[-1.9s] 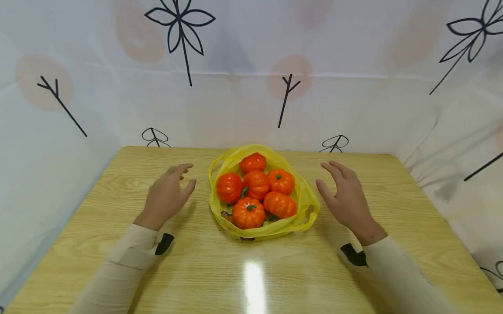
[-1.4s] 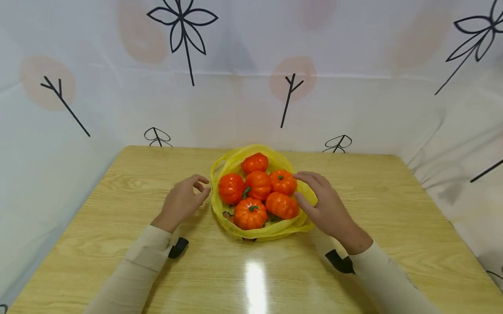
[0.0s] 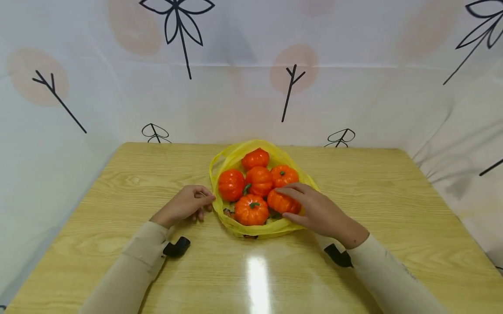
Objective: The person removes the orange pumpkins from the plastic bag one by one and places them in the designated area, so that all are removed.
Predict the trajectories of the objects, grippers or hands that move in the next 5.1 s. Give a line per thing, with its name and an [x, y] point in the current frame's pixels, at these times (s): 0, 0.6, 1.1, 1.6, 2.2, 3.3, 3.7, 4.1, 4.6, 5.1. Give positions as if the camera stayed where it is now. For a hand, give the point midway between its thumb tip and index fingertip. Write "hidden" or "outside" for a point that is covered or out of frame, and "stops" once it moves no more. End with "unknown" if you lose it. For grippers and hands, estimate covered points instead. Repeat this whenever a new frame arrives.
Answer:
small orange pumpkin: [284, 201] [288, 191] [299, 179] [313, 169] [329, 168] [335, 175] stops
right hand: [286, 206] [293, 194] [307, 178] [323, 164] [342, 159] [353, 164] stops

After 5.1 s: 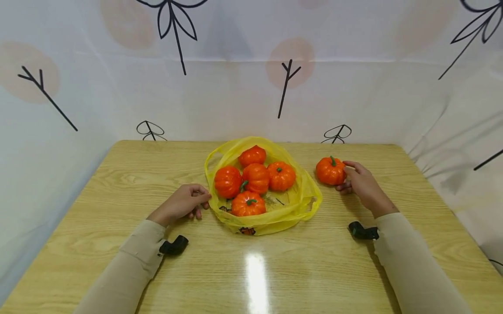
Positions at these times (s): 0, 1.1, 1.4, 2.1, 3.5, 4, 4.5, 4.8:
right hand: [353, 162] [328, 156] [314, 161] [295, 177] [295, 181] [294, 180] stops

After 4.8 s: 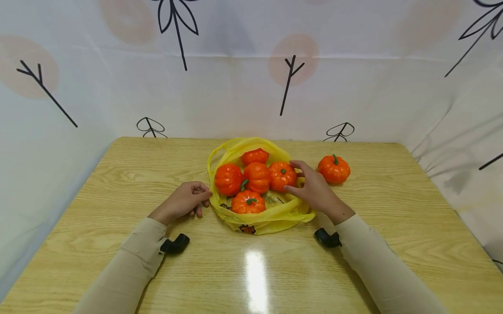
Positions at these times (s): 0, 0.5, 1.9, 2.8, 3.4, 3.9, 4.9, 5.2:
small orange pumpkin: [283, 177] [284, 177] [285, 178] [293, 171] [304, 165] [313, 159] [341, 148] [351, 147]
right hand: [294, 175] [294, 176] [294, 178] [303, 173] [313, 165] [323, 160] [351, 147] [362, 144]

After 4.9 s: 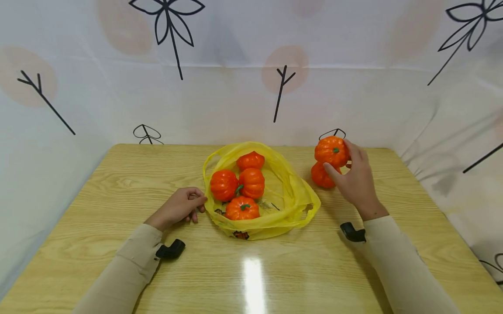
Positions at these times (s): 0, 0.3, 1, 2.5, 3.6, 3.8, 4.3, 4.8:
small orange pumpkin: [332, 153] [342, 152] [354, 157] [352, 170] stops
right hand: [342, 152] [352, 149] [366, 152] [364, 165] [365, 156] [359, 153] [335, 156] [305, 170]

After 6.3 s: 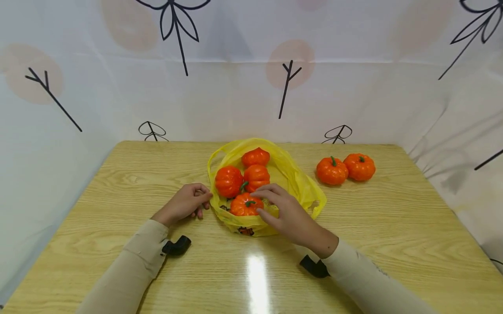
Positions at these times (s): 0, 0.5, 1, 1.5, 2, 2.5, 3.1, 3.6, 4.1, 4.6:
small orange pumpkin: [247, 206] [247, 206] [247, 206] [247, 209] [248, 209] [248, 209] [252, 209] [258, 204] [265, 194] [271, 182]
right hand: [260, 205] [259, 208] [257, 211] [256, 214] [257, 215] [257, 215] [261, 214] [268, 207] [276, 197] [284, 187]

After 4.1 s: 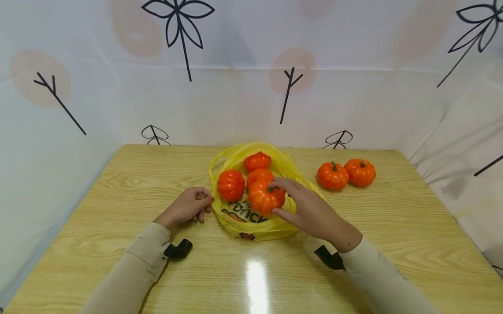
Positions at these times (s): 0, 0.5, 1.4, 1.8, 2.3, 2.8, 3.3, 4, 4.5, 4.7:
small orange pumpkin: [266, 198] [273, 186] [296, 166] [306, 161] [319, 154] [332, 152] [347, 150] [369, 153] [380, 157] [384, 157]
right hand: [278, 200] [286, 191] [309, 172] [318, 167] [332, 159] [344, 155] [360, 152] [383, 153] [395, 155] [398, 155]

